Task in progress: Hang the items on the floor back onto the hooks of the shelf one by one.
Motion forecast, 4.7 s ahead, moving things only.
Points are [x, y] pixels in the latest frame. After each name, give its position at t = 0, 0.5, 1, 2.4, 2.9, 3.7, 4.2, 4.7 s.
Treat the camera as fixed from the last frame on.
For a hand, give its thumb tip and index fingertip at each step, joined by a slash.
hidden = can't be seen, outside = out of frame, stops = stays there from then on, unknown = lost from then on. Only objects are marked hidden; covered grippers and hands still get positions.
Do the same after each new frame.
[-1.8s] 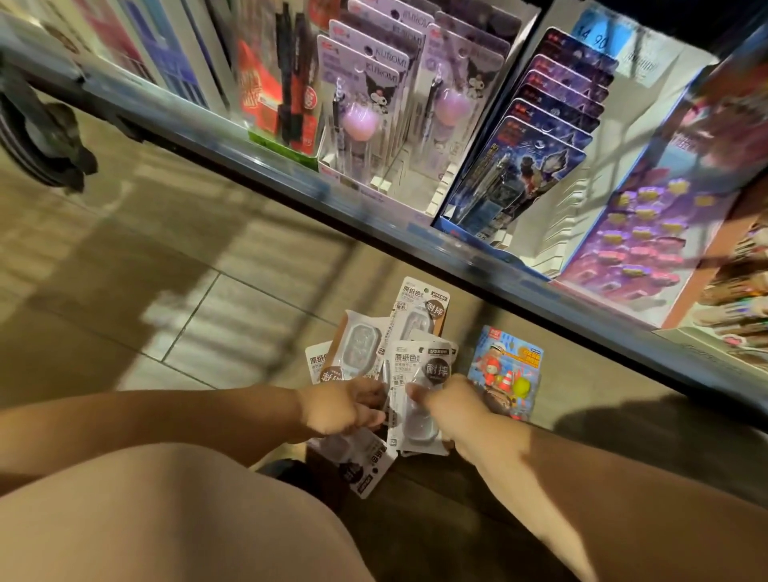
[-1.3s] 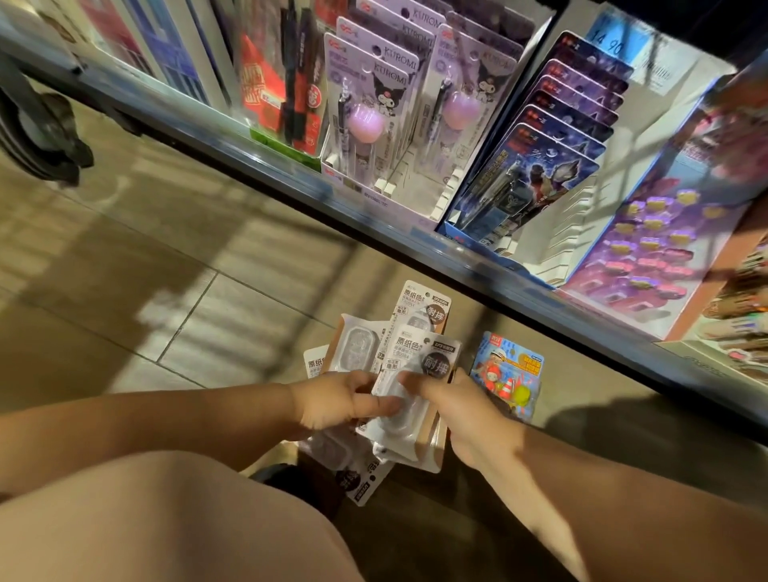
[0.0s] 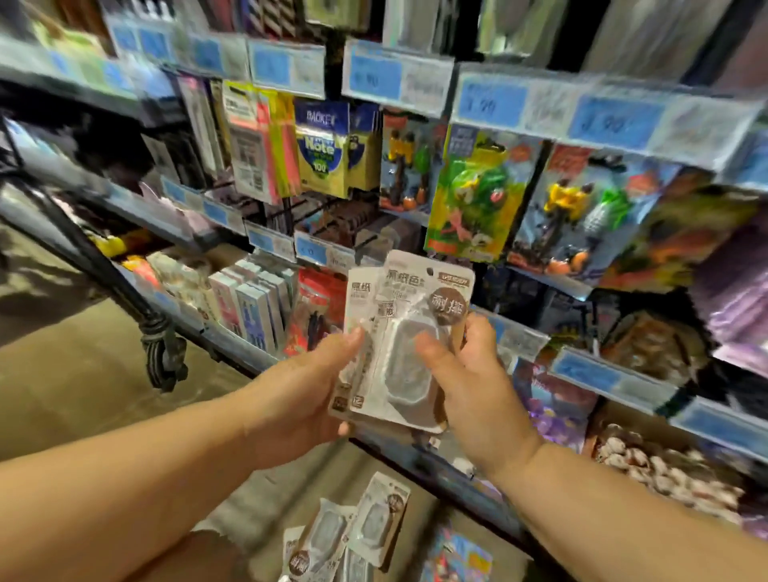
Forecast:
white correction tape pack: [412, 342] outside outside outside outside outside hidden hidden
white correction tape pack: [364, 324] [767, 320] outside outside outside outside outside outside
white correction tape pack: hidden [694, 313] outside outside outside outside outside outside
left hand: [363, 334]/[396, 358] outside/[764, 335] outside outside outside outside outside outside
right hand: [410, 326]/[428, 322] outside outside outside outside outside outside outside

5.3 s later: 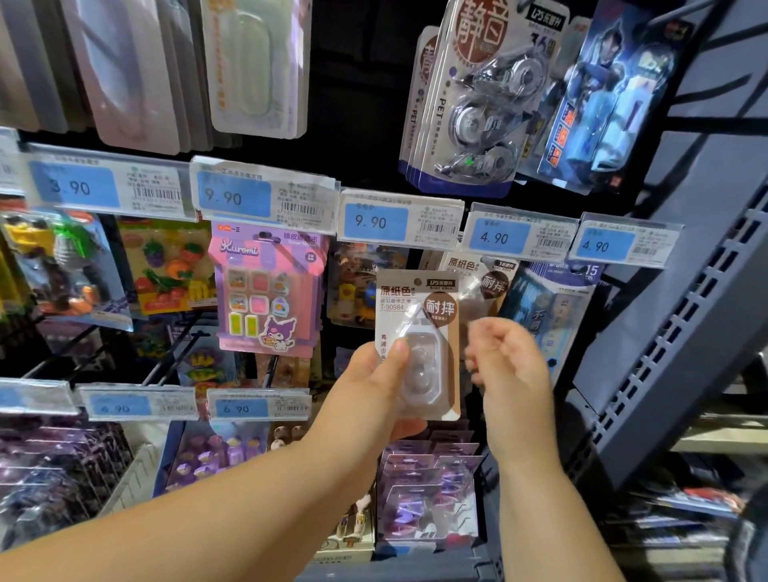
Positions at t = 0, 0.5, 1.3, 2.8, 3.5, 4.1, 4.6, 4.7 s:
white correction tape pack: [418, 346] [488, 328] [480, 314] hidden hidden hidden hidden hidden
left hand: [401, 335]/[419, 345] [459, 339]/[464, 345] [431, 365]/[427, 368] outside outside outside outside outside
right hand: [467, 324]/[467, 325] [495, 325]/[502, 308] [489, 336]/[519, 341] outside outside outside outside outside

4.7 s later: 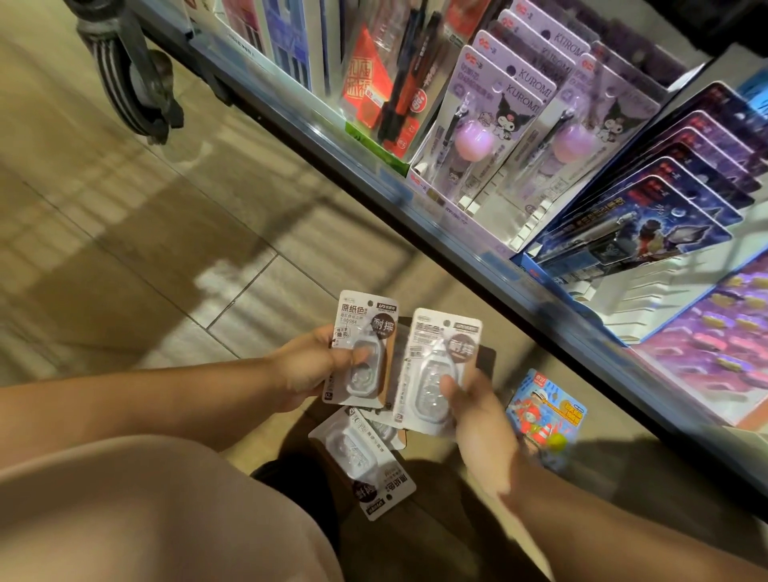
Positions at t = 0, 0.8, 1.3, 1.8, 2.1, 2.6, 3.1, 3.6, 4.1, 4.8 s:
white correction tape pack: [362, 349] hidden hidden [357, 292] hidden hidden hidden hidden hidden hidden
white correction tape pack: [436, 372] [328, 340] [320, 314] [368, 316] hidden hidden hidden hidden hidden hidden
white correction tape pack: [396, 384] [391, 365] [417, 339] [408, 348] [379, 342] [336, 378] [336, 383] [329, 352] [445, 281] hidden
white correction tape pack: [362, 462] [362, 462] [362, 462] [362, 462] [362, 462] [362, 462] [346, 453] [374, 407] [635, 383] hidden
left hand: [371, 355]/[374, 344] [346, 355]/[336, 334] [339, 326]/[330, 306] [388, 332]/[377, 313] [394, 357]/[407, 325] [349, 402]/[350, 373] [351, 409]/[351, 381] [345, 372]/[354, 346] [454, 322]/[454, 258] unknown
right hand: [432, 372]/[433, 361] [381, 384]/[423, 364] [419, 367]/[425, 352] [409, 334]/[419, 313] [380, 311]/[405, 290] [394, 455]/[405, 422] [384, 448]/[407, 432] [414, 373]/[415, 381] [515, 325]/[540, 250] unknown

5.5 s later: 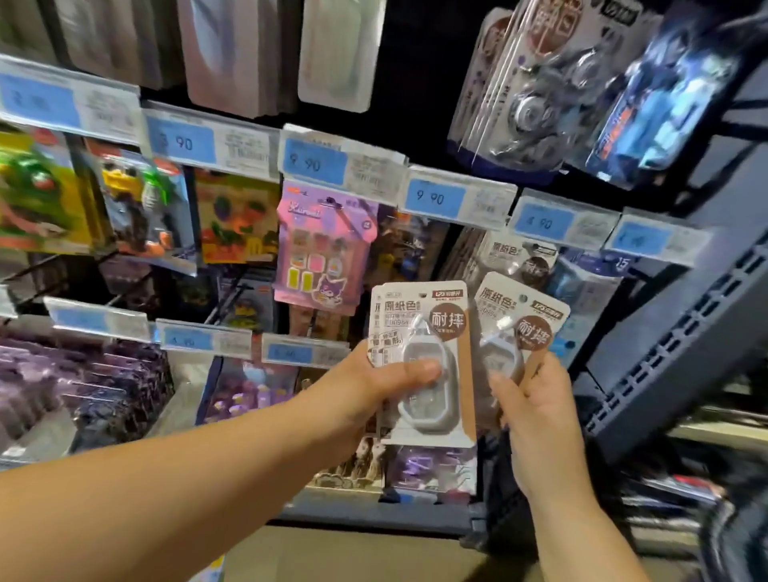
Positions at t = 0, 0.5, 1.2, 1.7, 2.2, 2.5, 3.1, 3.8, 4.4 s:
white correction tape pack: hidden hidden hidden hidden [431, 313] [433, 324] [440, 337] [450, 337] [526, 324]
white correction tape pack: [426, 364] [453, 351] [455, 338] [466, 329] [471, 334] [495, 330] [534, 304] [525, 299] [525, 299]
white correction tape pack: [510, 348] [553, 317] [545, 304] [539, 287] [566, 270] [566, 270] hidden hidden hidden
left hand: [443, 376]/[442, 352] [470, 358]/[464, 332] [473, 349]/[465, 322] [483, 336]/[471, 313] [497, 338]/[481, 322] [460, 289]/[461, 319] [459, 313]/[446, 311] [466, 313]/[460, 319] [446, 313]/[441, 320]
right hand: [484, 366]/[497, 347] [541, 329]/[562, 301] [541, 313]/[557, 291] [524, 295]/[533, 310] [487, 338]/[475, 343] [504, 345]/[493, 331] [549, 313]/[552, 295] [470, 347]/[472, 344] [534, 337]/[537, 328]

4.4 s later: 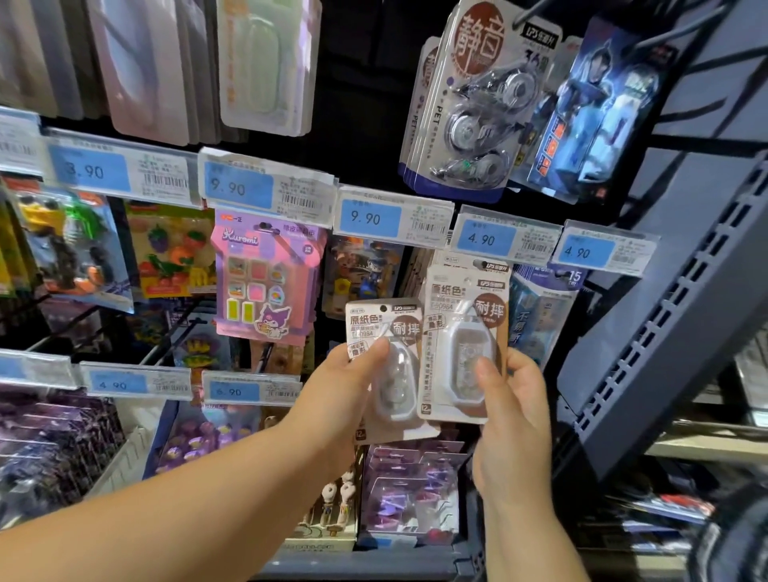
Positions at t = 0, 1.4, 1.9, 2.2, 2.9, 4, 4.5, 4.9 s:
white correction tape pack: [386, 371] [432, 352] [477, 325] [475, 321] [457, 313] stops
white correction tape pack: [464, 344] [480, 298] hidden hidden hidden hidden hidden hidden
left hand: [387, 337]/[387, 345] [434, 339]/[434, 336] [483, 333]/[455, 310] [475, 324]/[443, 302] [330, 397]/[305, 399] outside outside outside
right hand: [476, 358]/[479, 348] [437, 362]/[435, 351] [486, 330]/[486, 318] [486, 321]/[484, 314] [350, 372]/[358, 382] outside outside outside

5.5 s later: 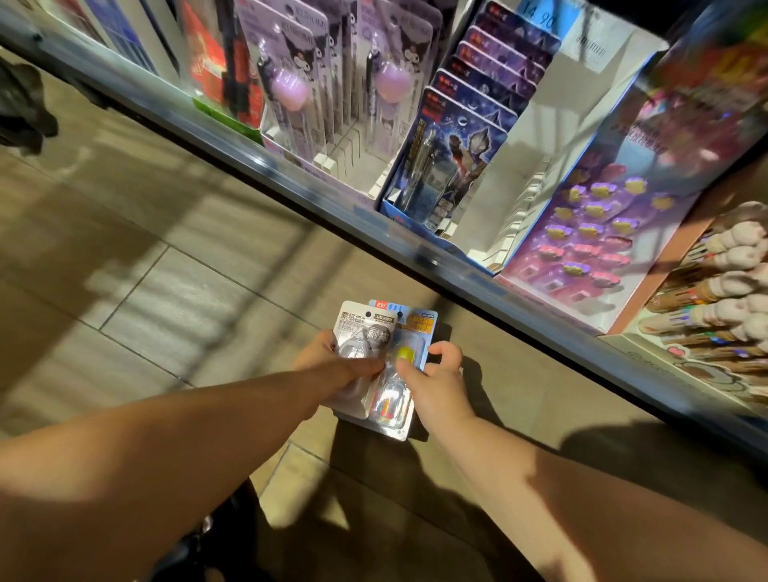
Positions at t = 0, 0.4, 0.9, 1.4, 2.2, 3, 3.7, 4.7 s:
white correction tape pack: [361, 358] [349, 310] [402, 157] hidden hidden hidden hidden hidden
blue firefighter eraser pack: [397, 370] [397, 323] [521, 113] hidden hidden hidden hidden hidden
left hand: [392, 361]/[361, 344] [382, 304]/[343, 283] outside/[322, 64] unknown
right hand: [397, 362]/[424, 352] [401, 313]/[414, 298] [448, 67]/[547, 82] unknown

